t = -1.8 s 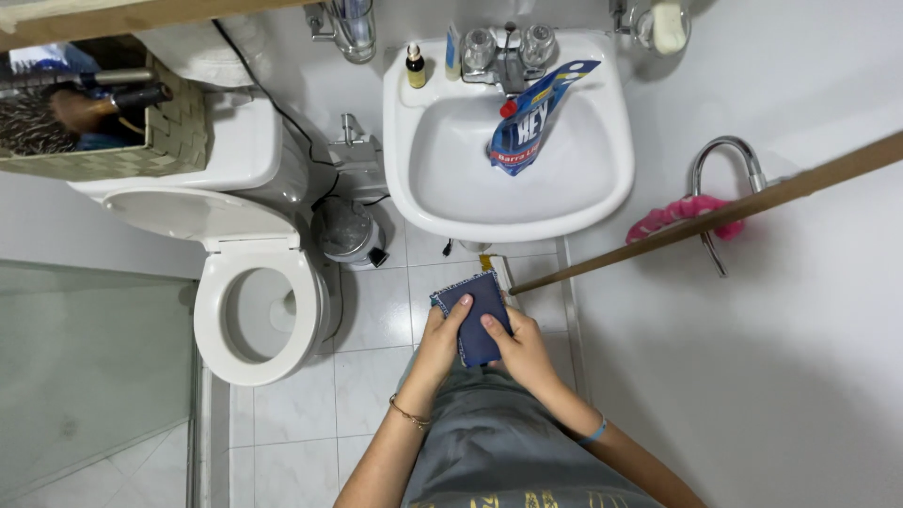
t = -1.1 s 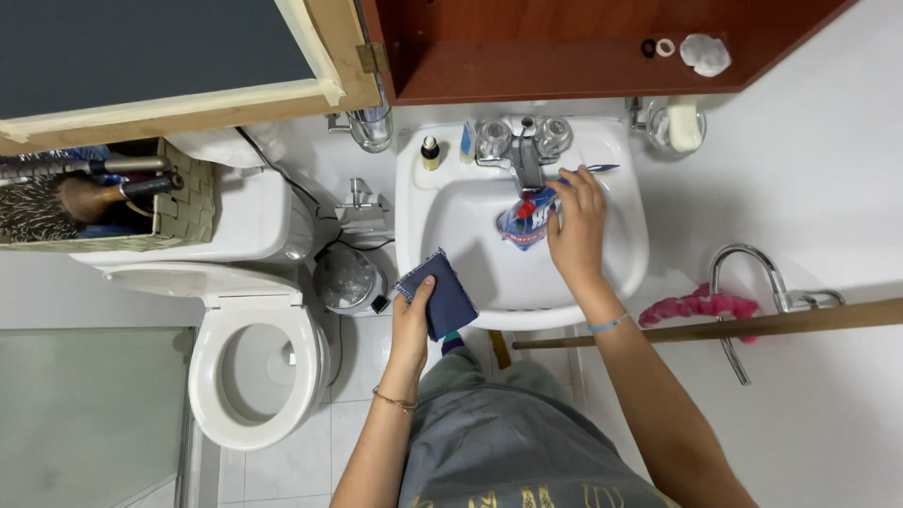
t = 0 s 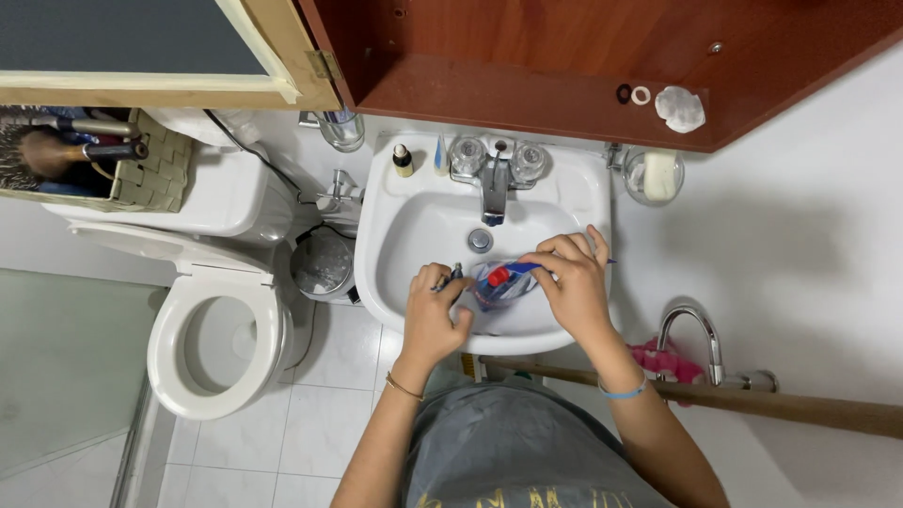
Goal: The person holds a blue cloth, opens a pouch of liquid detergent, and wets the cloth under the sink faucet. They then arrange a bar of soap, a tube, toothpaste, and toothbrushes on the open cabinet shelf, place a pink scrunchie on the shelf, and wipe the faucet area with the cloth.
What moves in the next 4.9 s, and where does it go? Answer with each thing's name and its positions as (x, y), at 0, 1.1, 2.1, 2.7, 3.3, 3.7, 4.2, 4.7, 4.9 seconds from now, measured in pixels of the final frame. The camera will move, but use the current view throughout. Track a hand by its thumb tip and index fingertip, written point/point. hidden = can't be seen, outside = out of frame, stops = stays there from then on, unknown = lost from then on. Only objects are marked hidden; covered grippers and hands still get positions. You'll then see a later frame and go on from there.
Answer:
dark blue cloth: (450, 279) (476, 303) (488, 307) (485, 304) (488, 303) (482, 298) hidden hidden hidden
blue detergent pouch: (511, 279) (510, 293) (512, 298) (515, 295) (512, 293) (509, 283) (500, 281) (500, 277) (496, 275)
small red screw cap: (497, 277) (508, 303) (519, 313) (515, 316) (518, 317) (511, 306) (506, 310) (501, 302) (498, 301)
left hand: (464, 308)/(471, 284) (499, 317)/(495, 319) (513, 326)/(508, 318) (513, 328)/(510, 312) (519, 332)/(511, 321) (503, 321)/(507, 307) (506, 326)/(500, 319) (501, 317)/(500, 306) (500, 315)/(499, 303)
right hand: (531, 268)/(525, 264) (490, 307)/(510, 294) (509, 327)/(518, 300) (504, 324)/(520, 312) (510, 325)/(520, 313) (501, 319)/(512, 297) (501, 319)/(508, 305) (497, 313)/(499, 289) (490, 324)/(495, 291)

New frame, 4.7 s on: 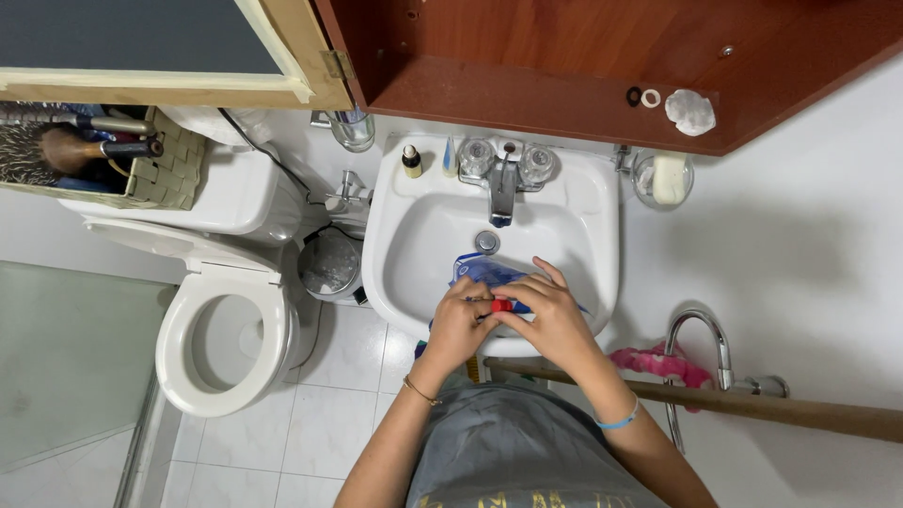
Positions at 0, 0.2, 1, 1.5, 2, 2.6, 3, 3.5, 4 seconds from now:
small red screw cap: (501, 305) (499, 303) (497, 301) (496, 300) (498, 299) (556, 255) (589, 230) (581, 214) (576, 196)
left hand: (501, 320)/(500, 309) (500, 318)/(500, 306) (495, 316)/(494, 307) (497, 316)/(499, 303) (494, 311)/(494, 301) (495, 303)/(491, 297) (479, 303)/(473, 293) stops
right hand: (497, 315)/(500, 292) (490, 326)/(496, 294) (492, 315)/(489, 290) (489, 317)/(493, 294) (488, 313)/(493, 294) (491, 304)/(480, 292) (591, 231)/(596, 227) (579, 212)/(586, 208) (581, 228)/(575, 225)

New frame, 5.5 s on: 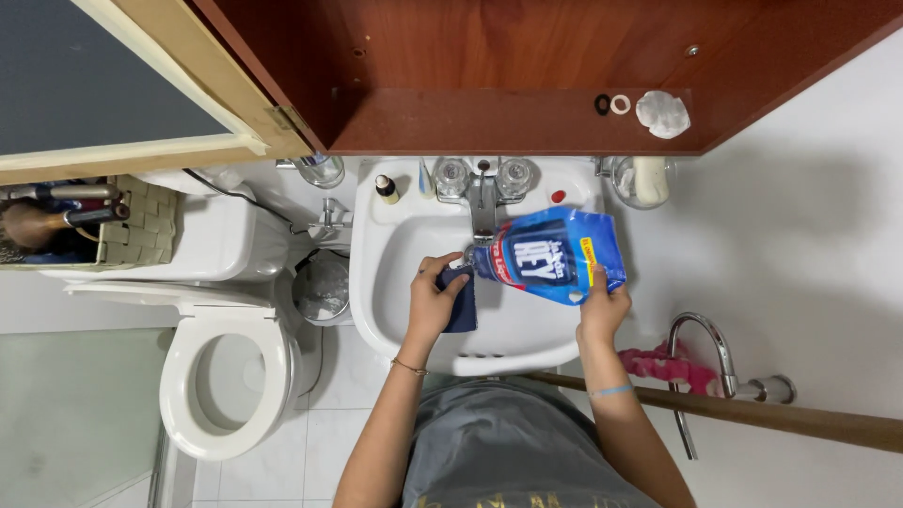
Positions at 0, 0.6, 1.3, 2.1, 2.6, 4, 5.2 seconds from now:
dark blue cloth: (459, 301) (463, 308) (468, 285) (474, 277) (474, 271) stops
clear faucet knob: (515, 175) (515, 175) (515, 175) (507, 188) stops
left hand: (466, 278)/(460, 254) (463, 286)/(461, 263) (459, 278)/(453, 267) (464, 263)/(467, 260) (460, 258)/(462, 251) (465, 277)/(461, 260) (459, 261)/(455, 246)
right hand: (598, 265)/(593, 266) (600, 276)/(626, 268) (509, 219)/(524, 188) (501, 207)/(500, 170) (508, 247)/(509, 239) (481, 265)/(488, 249) (481, 265)/(491, 245)

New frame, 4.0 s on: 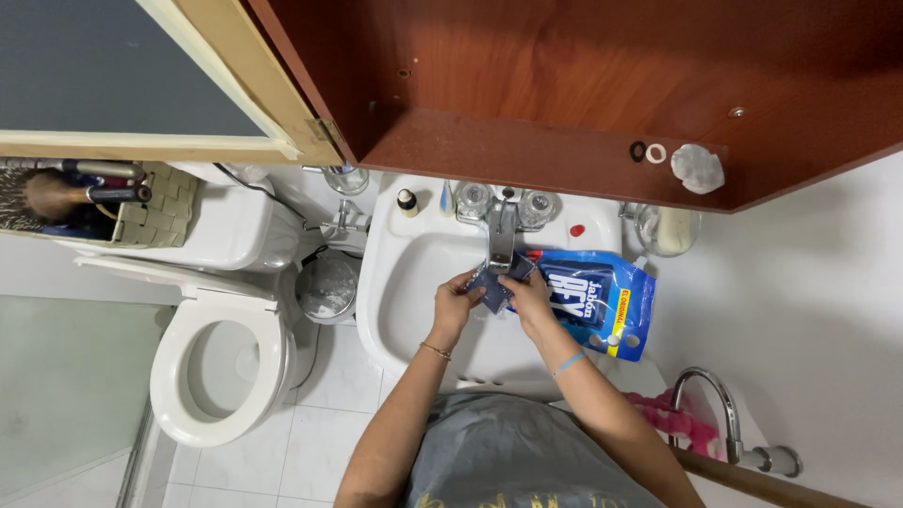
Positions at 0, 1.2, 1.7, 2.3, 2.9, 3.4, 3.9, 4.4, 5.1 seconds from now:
dark blue cloth: (497, 282) (492, 278) (494, 283) (497, 290) (496, 293) (494, 280) (490, 291) (498, 287) (473, 296)
left hand: (483, 289)/(481, 271) (479, 272)/(477, 256) (485, 265)/(476, 260) (490, 280)/(496, 259) (493, 281)/(498, 267) (508, 281)/(495, 258) (484, 255)/(498, 271) (502, 281)/(505, 266) (475, 289)/(477, 278)
right hand: (501, 278)/(509, 263) (501, 279)/(513, 260) (505, 283)/(502, 273) (507, 282)/(499, 274) (505, 285)/(514, 287) (534, 251)/(534, 239) (530, 244)/(535, 220) (547, 214)/(529, 191) (523, 221)/(550, 203)

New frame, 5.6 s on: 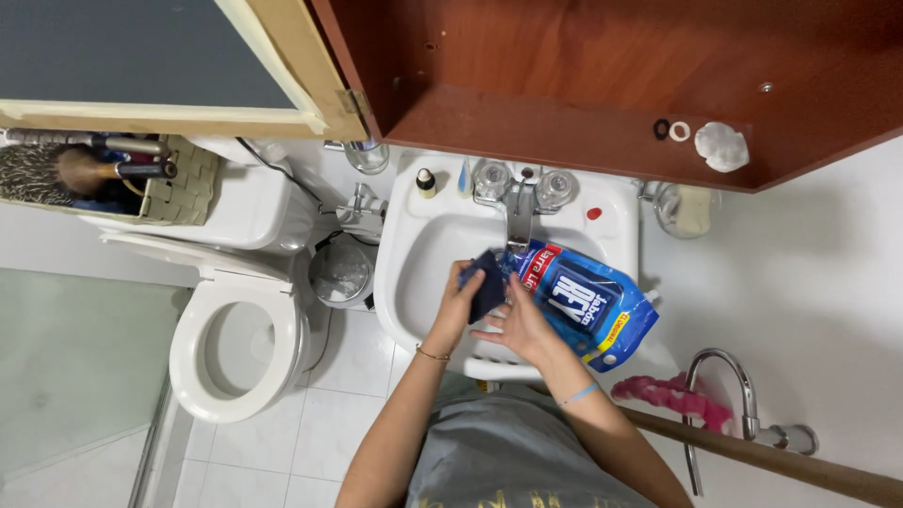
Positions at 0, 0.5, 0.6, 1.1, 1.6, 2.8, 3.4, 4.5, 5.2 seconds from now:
dark blue cloth: (484, 285) (479, 293) (478, 296) (507, 291) (490, 299) (506, 289) (514, 293) (519, 293) (477, 279)
blue detergent pouch: (581, 301) (581, 301) (581, 301) (581, 301) (593, 305) (569, 336) (558, 298) (550, 282) (520, 311)
left hand: (481, 273)/(478, 270) (467, 295)/(479, 291) (455, 289)/(468, 275) (454, 281)/(464, 279) (490, 291)/(490, 282) (535, 343)/(524, 279) (527, 308)/(531, 295) (552, 298)/(542, 281) (542, 328)/(484, 271)
right hand: (514, 276)/(492, 282) (472, 266)/(468, 282) (474, 262)/(470, 280) (504, 265)/(501, 282) (552, 305)/(562, 298) (579, 325)/(578, 316) (586, 307)/(575, 307) (533, 320)/(563, 279) (532, 335)/(528, 320)

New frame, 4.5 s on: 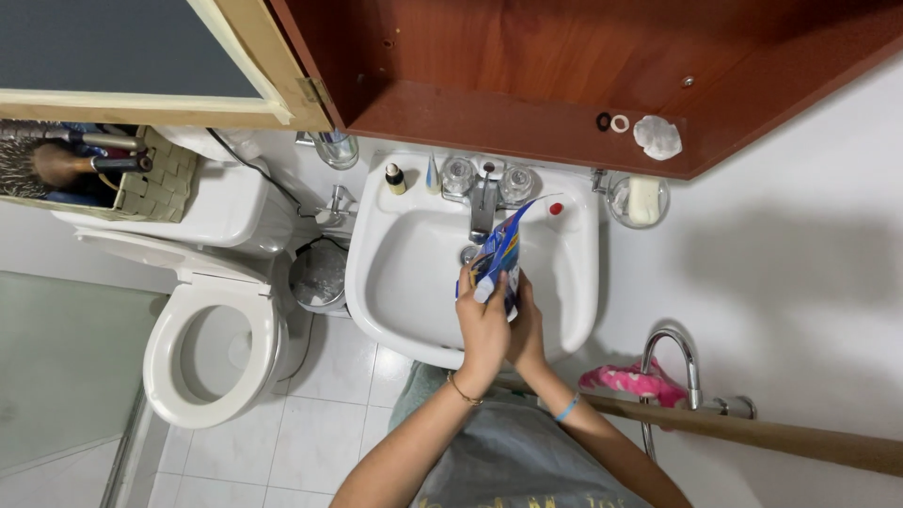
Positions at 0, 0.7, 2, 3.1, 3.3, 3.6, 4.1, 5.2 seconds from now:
dark blue cloth: (473, 271) (436, 261) (429, 283) (458, 276) (466, 280) (471, 284) (483, 298) (481, 301)
blue detergent pouch: (501, 260) (478, 294) (458, 282) (559, 292) (565, 288) (565, 283) (569, 276) (566, 275)
left hand: (503, 275)/(494, 260) (497, 307)/(444, 254) (432, 303)/(440, 290) (456, 281)/(463, 253) (465, 289)/(466, 244) (469, 294)/(465, 240) (474, 313)/(485, 252) (470, 312)/(482, 256)
right hand: (491, 303)/(520, 263) (496, 322)/(492, 308) (464, 308)/(471, 268) (576, 291)/(590, 259) (580, 282)/(597, 259) (586, 279)/(598, 261) (592, 278)/(601, 264) (592, 281)/(605, 270)

